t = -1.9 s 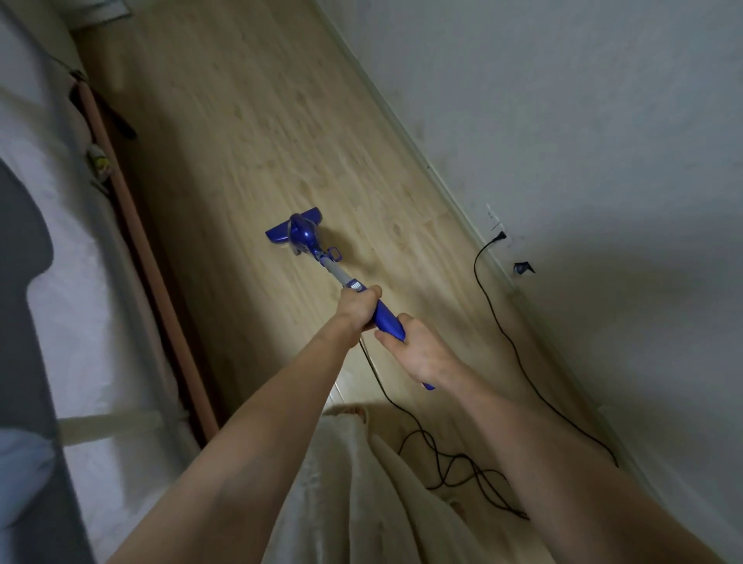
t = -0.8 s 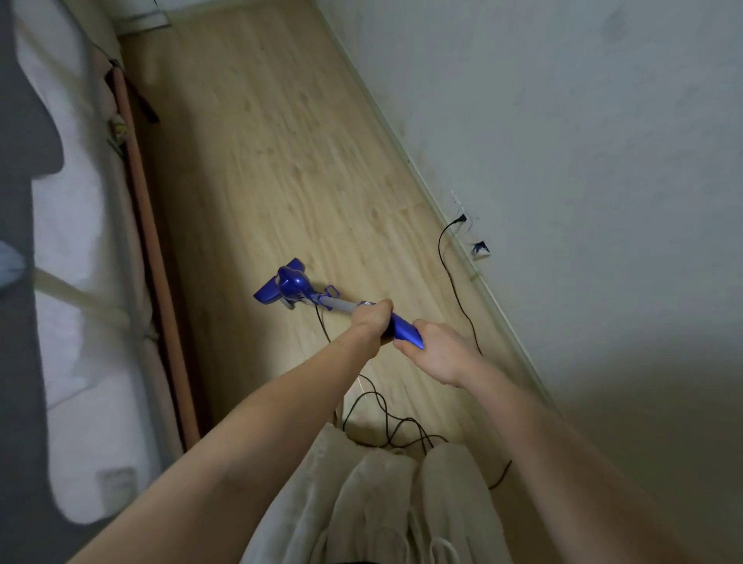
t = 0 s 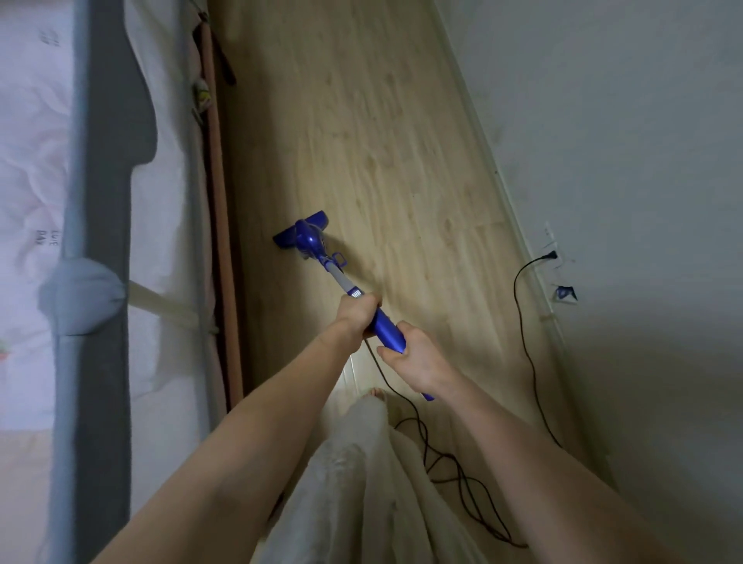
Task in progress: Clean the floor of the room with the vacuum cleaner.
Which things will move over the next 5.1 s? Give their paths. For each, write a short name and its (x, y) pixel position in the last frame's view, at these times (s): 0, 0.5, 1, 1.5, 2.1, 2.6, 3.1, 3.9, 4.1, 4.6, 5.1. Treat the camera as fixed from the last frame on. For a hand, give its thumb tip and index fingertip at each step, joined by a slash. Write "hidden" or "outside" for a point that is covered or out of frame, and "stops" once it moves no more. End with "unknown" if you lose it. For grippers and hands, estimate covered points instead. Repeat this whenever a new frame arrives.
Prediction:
blue corded stick vacuum cleaner: (340, 277) (400, 392) (507, 492) (445, 461) (435, 476) (384, 440) (421, 448) (554, 514) (520, 445) (440, 260) (425, 220)
left hand: (378, 304)/(376, 304) (439, 402)/(438, 404) (568, 490)/(537, 478) (478, 455)/(469, 450) (486, 465)/(486, 473) (431, 448)/(429, 461) (479, 450)/(480, 461) (585, 535)/(581, 541) (542, 463)/(536, 468) (463, 295)/(457, 294) (445, 255)/(439, 255)
right hand: (380, 347)/(391, 346) (463, 469)/(469, 466) outside (531, 551)/(534, 541) (525, 546)/(530, 541) (446, 516)/(456, 501) (507, 515)/(512, 502) outside (538, 533)/(547, 531) (448, 333)/(462, 336) (428, 286)/(440, 289)

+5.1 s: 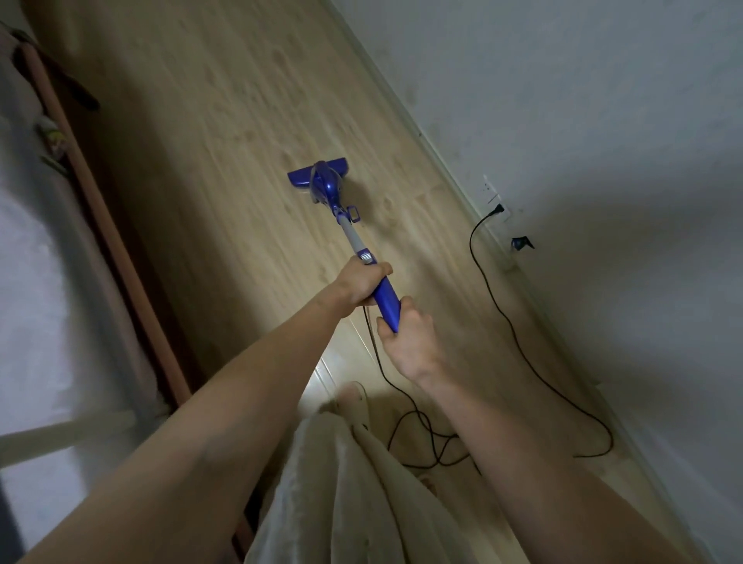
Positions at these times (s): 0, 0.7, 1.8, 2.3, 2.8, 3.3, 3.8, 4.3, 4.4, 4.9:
blue corded stick vacuum cleaner: (353, 237) (494, 397) (534, 474) (462, 318) (401, 205) (418, 250) (484, 402) (490, 395) (477, 364) (386, 178)
left hand: (389, 269)/(382, 271) (551, 428)/(522, 413) (571, 487)/(569, 495) (498, 354)/(489, 354) (427, 238)/(414, 236) (446, 290)/(428, 282) (529, 437)/(508, 426) (538, 420)/(530, 426) (524, 394)/(514, 394) (417, 216)/(408, 216)
right hand: (379, 317)/(394, 314) (570, 508)/(582, 505) outside (485, 409)/(499, 413) (413, 282)/(425, 288) (436, 341)/(446, 345) (537, 527)/(547, 527) (549, 502)/(560, 504) (529, 465)/(539, 468) (399, 253)/(412, 253)

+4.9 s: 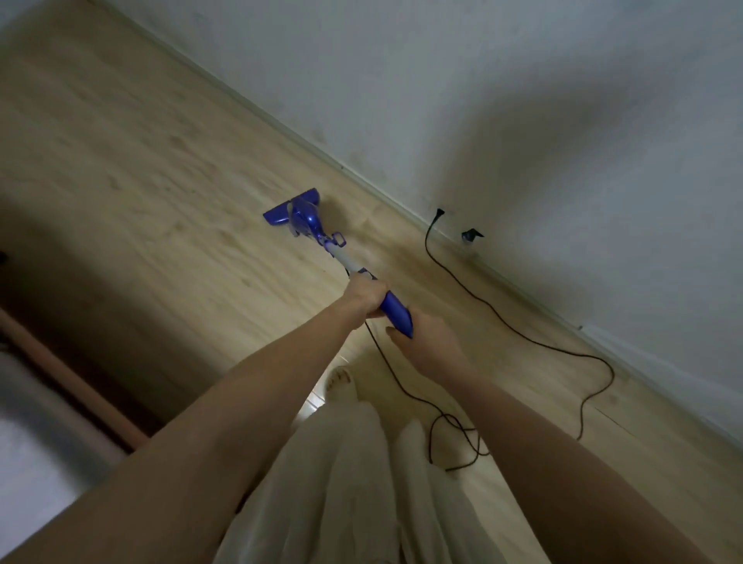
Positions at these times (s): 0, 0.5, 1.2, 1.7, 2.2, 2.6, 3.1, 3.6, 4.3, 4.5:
blue corded stick vacuum cleaner: (347, 262) (280, 208) (313, 313) (368, 382) (325, 331) (249, 242) (210, 200) (231, 231) (306, 303) (293, 285)
left hand: (386, 282)/(377, 282) (316, 230)/(309, 229) (357, 311)/(353, 318) (422, 363)/(420, 370) (377, 321)/(371, 329) (292, 253)/(289, 255) (251, 214)/(246, 217) (274, 239)/(268, 243) (354, 278)/(356, 285) (343, 264)/(343, 270)
right hand: (388, 328)/(398, 322) (311, 273)/(319, 269) (367, 368)/(372, 358) (448, 437)/(455, 436) (384, 382)/(393, 376) (294, 298)/(307, 294) (249, 256)/(262, 250) (284, 285)/(288, 279) (386, 322)/(384, 315) (369, 307)/(373, 300)

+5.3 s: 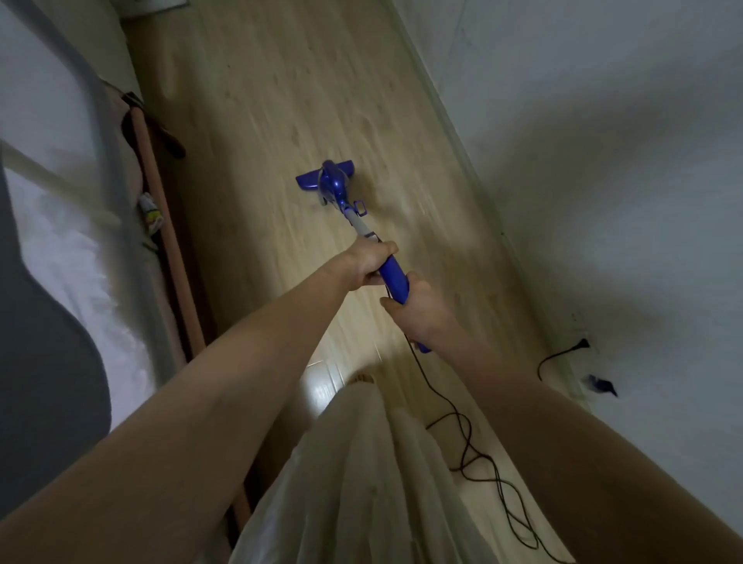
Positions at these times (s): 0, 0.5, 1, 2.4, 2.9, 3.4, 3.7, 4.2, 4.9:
blue corded stick vacuum cleaner: (360, 226) (350, 242) (406, 372) (276, 256) (263, 254) (346, 385) (403, 457) (375, 406) (231, 216)
left hand: (395, 247)/(389, 251) (382, 266)/(377, 270) (441, 386)/(437, 395) (315, 274)/(313, 276) (308, 270)/(301, 275) (399, 392)/(392, 397) (471, 449)/(464, 462) (433, 406)/(427, 417) (274, 231)/(269, 240)
right hand: (384, 298)/(398, 293) (374, 324)/(381, 316) (441, 461)/(443, 445) (332, 330)/(333, 313) (317, 330)/(319, 320) (413, 474)/(417, 463) (499, 537)/(497, 518) (452, 485)/(454, 469) (273, 291)/(291, 277)

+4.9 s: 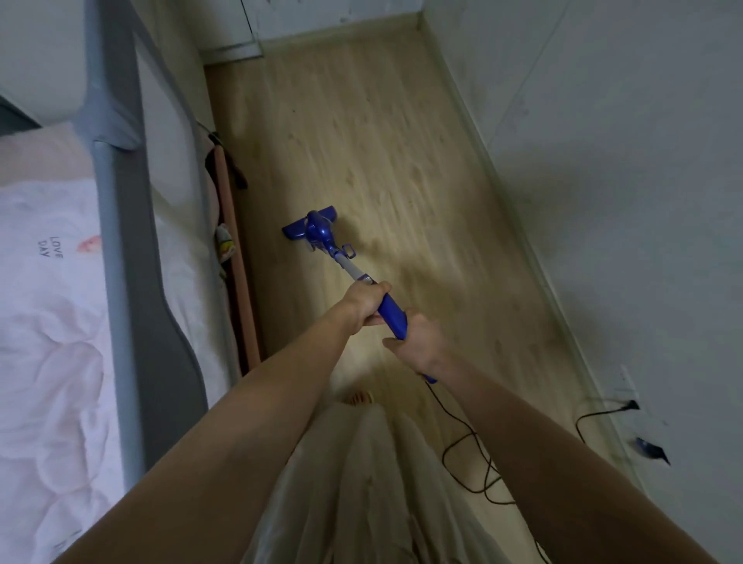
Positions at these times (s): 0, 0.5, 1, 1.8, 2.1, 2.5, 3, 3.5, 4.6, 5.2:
blue corded stick vacuum cleaner: (352, 267) (333, 249) (379, 303) (410, 348) (366, 283) (307, 183) (311, 159) (384, 226) (378, 149) (365, 112)
left hand: (387, 284)/(385, 292) (369, 270)/(366, 274) (427, 315)/(425, 318) (459, 352)/(454, 363) (407, 295)/(401, 301) (342, 199)/(334, 203) (347, 176)/(342, 180) (435, 235)/(431, 236) (408, 175)/(402, 180) (393, 137)/(387, 138)
right hand: (385, 339)/(399, 327) (371, 322)/(375, 306) (440, 370)/(439, 350) (466, 421)/(467, 406) (407, 353)/(412, 342) (340, 245)/(344, 236) (352, 216)/(351, 208) (438, 285)/(443, 281) (390, 211)/(393, 207) (381, 170)/(384, 169)

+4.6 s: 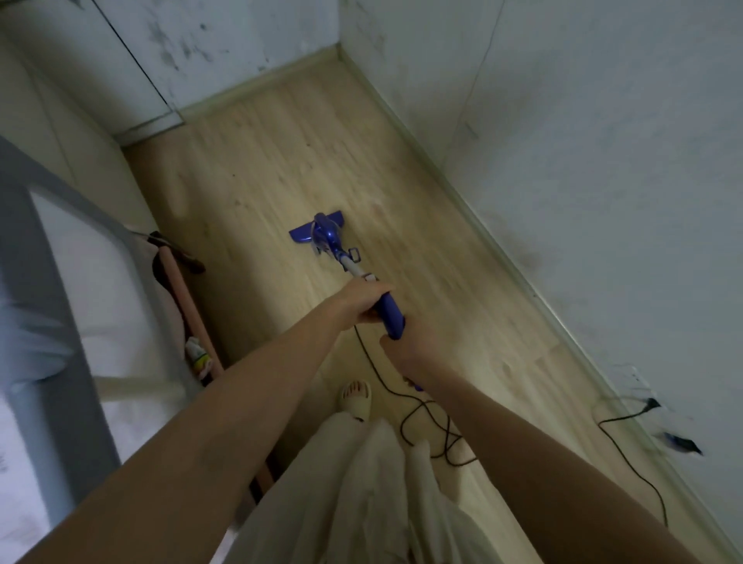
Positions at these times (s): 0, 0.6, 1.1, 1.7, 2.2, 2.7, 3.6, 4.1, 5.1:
blue corded stick vacuum cleaner: (354, 269) (327, 225) (399, 297) (451, 379) (387, 255) (339, 163) (385, 256) (425, 324) (340, 157)
left hand: (393, 286)/(388, 292) (364, 244)/(358, 248) (450, 304)/(445, 305) (485, 392)/(480, 392) (413, 273)/(409, 280) (363, 185)/(360, 189) (427, 276)/(419, 278) (484, 336)/(477, 339) (362, 183)/(357, 191)
right hand: (386, 339)/(388, 331) (362, 289)/(365, 283) (471, 355)/(471, 352) (485, 468)/(497, 466) (409, 325)/(415, 311) (363, 222)/(367, 209) (426, 329)/(428, 318) (493, 397)/(493, 386) (350, 218)/(355, 212)

